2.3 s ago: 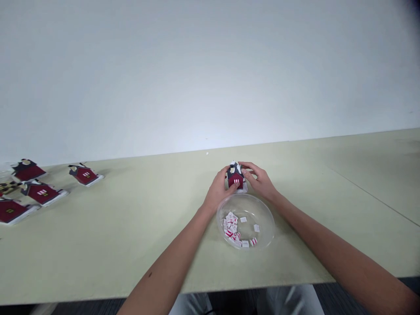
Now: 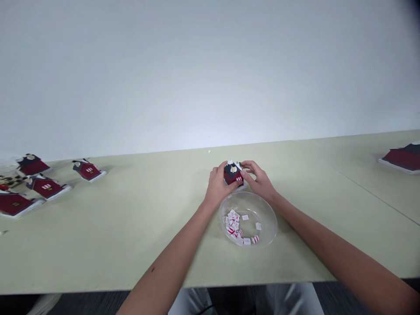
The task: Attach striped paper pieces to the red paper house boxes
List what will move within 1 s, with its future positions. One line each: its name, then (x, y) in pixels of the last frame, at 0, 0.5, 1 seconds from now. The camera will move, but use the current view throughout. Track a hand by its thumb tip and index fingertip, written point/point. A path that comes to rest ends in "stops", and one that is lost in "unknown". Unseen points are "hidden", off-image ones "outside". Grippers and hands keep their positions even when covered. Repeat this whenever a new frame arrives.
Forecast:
right hand: (242, 172)/(240, 165) (239, 176)/(236, 166) (237, 179)/(232, 166)

